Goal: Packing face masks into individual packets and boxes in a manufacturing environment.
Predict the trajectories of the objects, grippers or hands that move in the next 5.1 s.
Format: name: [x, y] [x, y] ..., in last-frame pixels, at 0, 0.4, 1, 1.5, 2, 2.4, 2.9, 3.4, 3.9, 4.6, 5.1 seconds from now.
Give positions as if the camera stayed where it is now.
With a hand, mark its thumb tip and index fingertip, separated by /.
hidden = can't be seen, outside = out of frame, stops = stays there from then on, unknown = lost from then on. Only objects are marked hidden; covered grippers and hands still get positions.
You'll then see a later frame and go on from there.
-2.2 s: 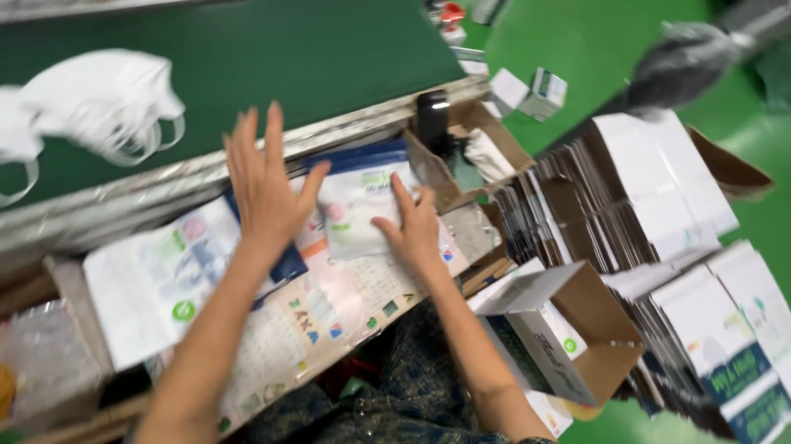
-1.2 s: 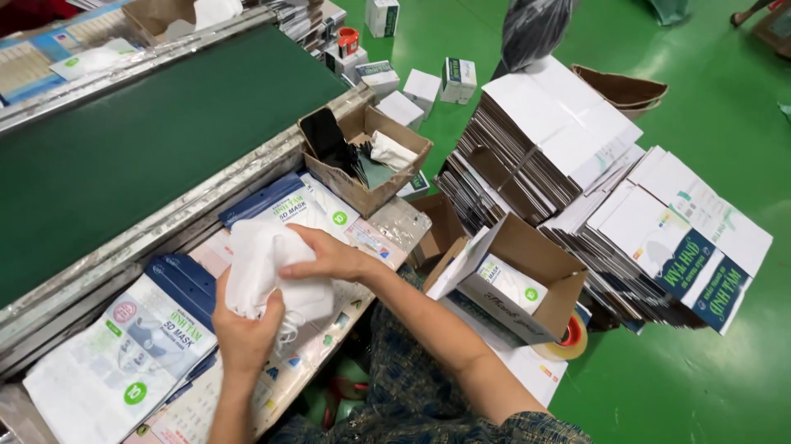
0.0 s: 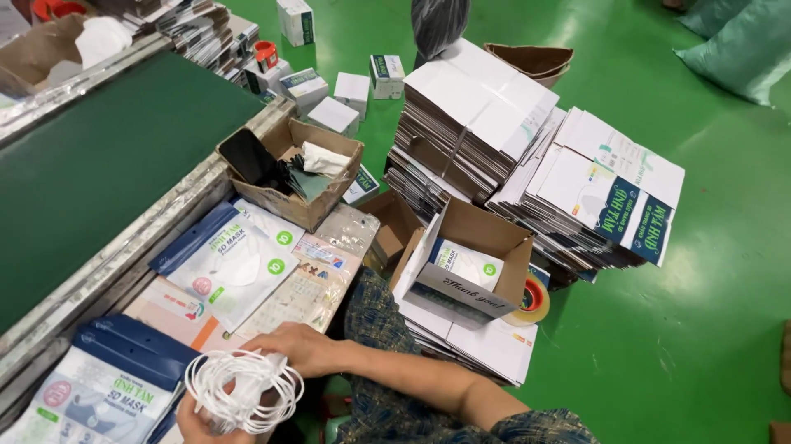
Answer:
white face mask stack: [243, 388] [253, 381] [237, 324] [235, 330] [255, 333] [232, 365] hidden hidden hidden hidden hidden
white face mask stack: hidden hidden hidden hidden hidden hidden hidden hidden outside [174, 330] [218, 323]
blue-topped mask packet: [101, 392] [101, 392] [61, 422] [165, 348] [265, 349] [248, 400] [264, 379] [215, 353] [190, 275] [189, 267] [189, 267]
left hand: [270, 377]/[215, 354] [260, 385]/[245, 354] [111, 348]/[104, 351] [162, 353]/[142, 345] [234, 359]/[193, 324] [255, 370]/[238, 341] [262, 361]/[257, 347] [161, 335]/[171, 326] outside [165, 360]/[145, 328] [234, 406]/[220, 346]
right hand: [260, 379]/[242, 352] [259, 387]/[222, 332] [246, 355]/[244, 316] [228, 337]/[221, 307] [287, 334]/[290, 323] [273, 363]/[261, 354] [278, 354]/[265, 342] [248, 335]/[240, 273] [214, 276]/[214, 216] [183, 318]/[168, 270] [242, 308]/[245, 282]

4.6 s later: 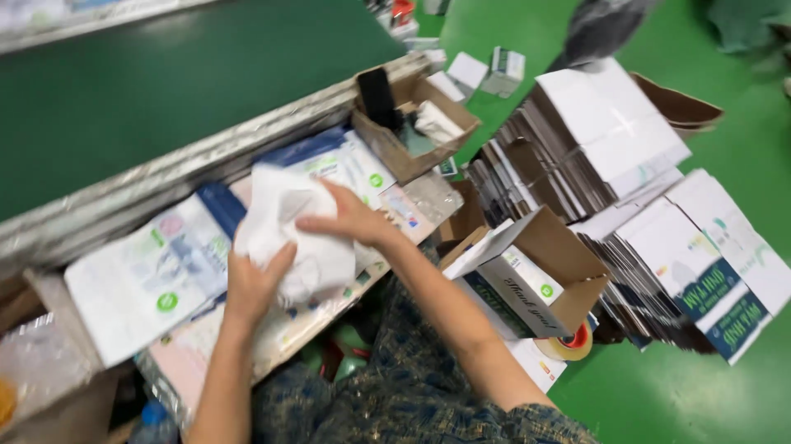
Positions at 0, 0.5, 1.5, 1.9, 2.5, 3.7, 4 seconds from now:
white face mask stack: [294, 234] [325, 244] [317, 319] [338, 248] [339, 254] [339, 276] hidden
blue-topped mask packet: [151, 269] [151, 269] [151, 269] [151, 269] [183, 279] [337, 317] [350, 305]
left hand: [284, 254]/[273, 223] [318, 317]/[315, 266] [321, 333]/[315, 305] [237, 234]/[219, 240] [243, 239]/[236, 243] [345, 293]/[342, 274] [346, 291]/[340, 272]
right hand: [308, 227]/[303, 185] [349, 239]/[355, 219] [309, 312]/[297, 267] [325, 279]/[329, 250] [338, 287]/[338, 250] [366, 297]/[354, 286] [370, 293]/[360, 282]

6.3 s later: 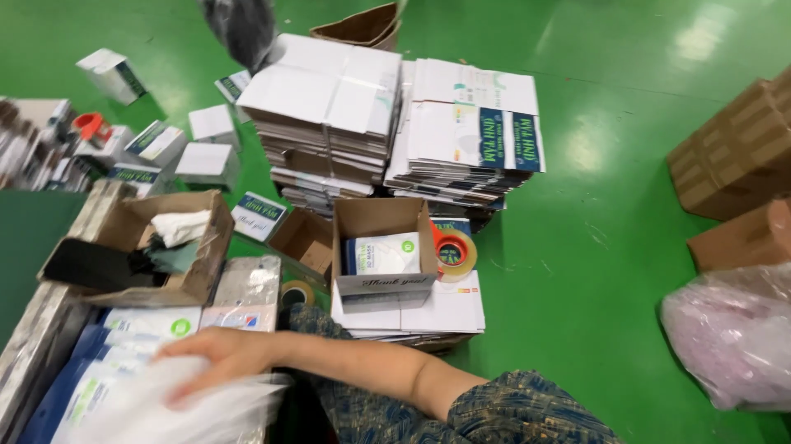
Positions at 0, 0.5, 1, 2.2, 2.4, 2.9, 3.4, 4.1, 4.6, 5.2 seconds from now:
white face mask stack: [173, 405] outside outside outside outside [182, 426] [163, 433] outside hidden hidden
right hand: [188, 383]/[161, 364] outside/[189, 372] outside outside/[173, 428] outside/[176, 440] outside/[203, 425] outside/[189, 412] outside [246, 431]/[230, 434] outside/[174, 441]

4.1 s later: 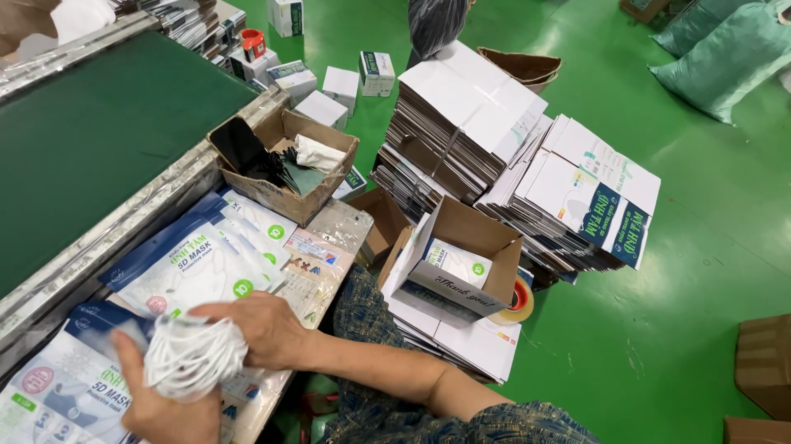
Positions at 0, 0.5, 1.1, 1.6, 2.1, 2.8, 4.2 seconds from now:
white face mask stack: hidden hidden hidden outside outside [169, 347] [228, 390]
blue-topped mask packet: [142, 364] [264, 359] [234, 365] [137, 305] [183, 252] [199, 281] [199, 281]
left hand: [197, 359]/[128, 341] [231, 358]/[195, 326] [242, 347]/[234, 338] [74, 304]/[74, 292] outside [146, 371]/[125, 335] [248, 385]/[172, 368]
right hand: [212, 349]/[195, 320] [281, 351]/[266, 347] [265, 354]/[247, 324] [188, 334]/[205, 225] [208, 274]/[159, 288] [193, 322]/[172, 271] [227, 376]/[211, 355]

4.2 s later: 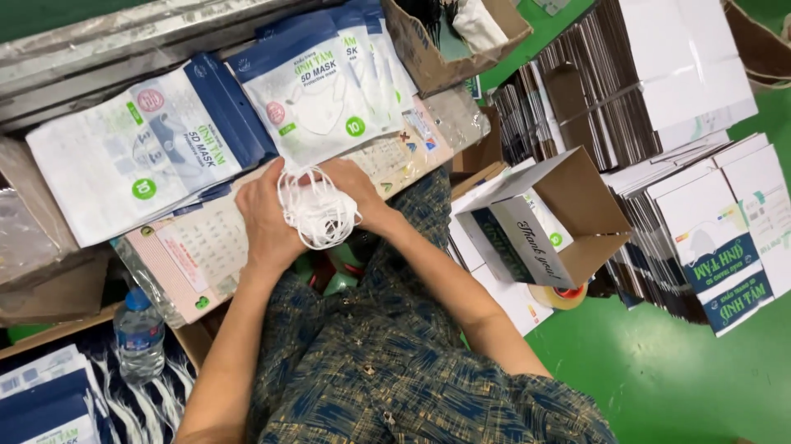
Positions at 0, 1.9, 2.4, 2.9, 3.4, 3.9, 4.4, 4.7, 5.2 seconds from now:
white face mask stack: [318, 207] [337, 155] [355, 203] hidden hidden hidden hidden hidden hidden
white face mask stack: hidden hidden hidden hidden hidden outside outside [317, 119] [396, 134]
blue-topped mask packet: [146, 148] hidden [343, 194] [377, 212] [388, 214] [350, 76] [353, 69] [386, 57] [386, 57]
right hand: [313, 196]/[309, 170] [324, 185]/[327, 145] [357, 218]/[347, 205] [368, 230]/[358, 213] [388, 212]/[399, 197] [350, 114]/[394, 40] [357, 115]/[341, 92] [356, 121]/[358, 63] [410, 139]/[409, 118]

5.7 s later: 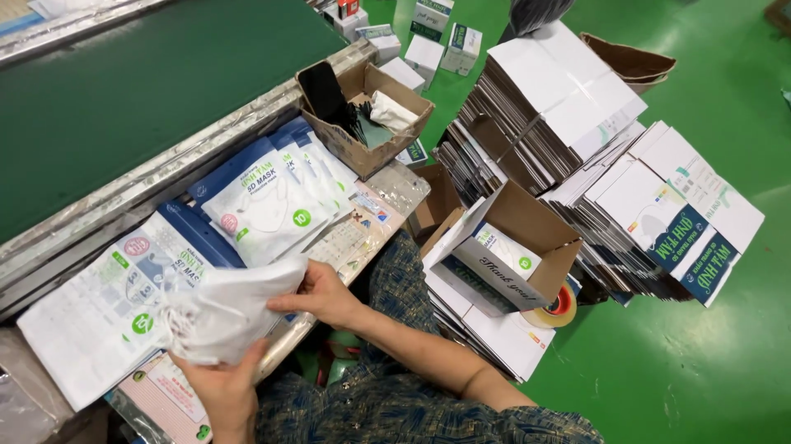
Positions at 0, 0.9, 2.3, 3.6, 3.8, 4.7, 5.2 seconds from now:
white face mask stack: [229, 311] [264, 328] [304, 260] [308, 280] hidden hidden hidden
blue-topped mask packet: [117, 302] [117, 302] [109, 316] [292, 297] [292, 318] [247, 212] [270, 221]
left hand: [258, 341]/[208, 313] [286, 344]/[238, 315] [186, 235]/[174, 240] [294, 301]/[273, 262] [300, 307]/[293, 289] [185, 189]/[189, 193] [221, 194]/[217, 191]
right hand: [277, 303]/[272, 276] [284, 331]/[274, 300] [298, 284]/[305, 247] [337, 301]/[314, 292] [326, 302]/[314, 293] [285, 217]/[318, 158] [266, 231]/[299, 171]

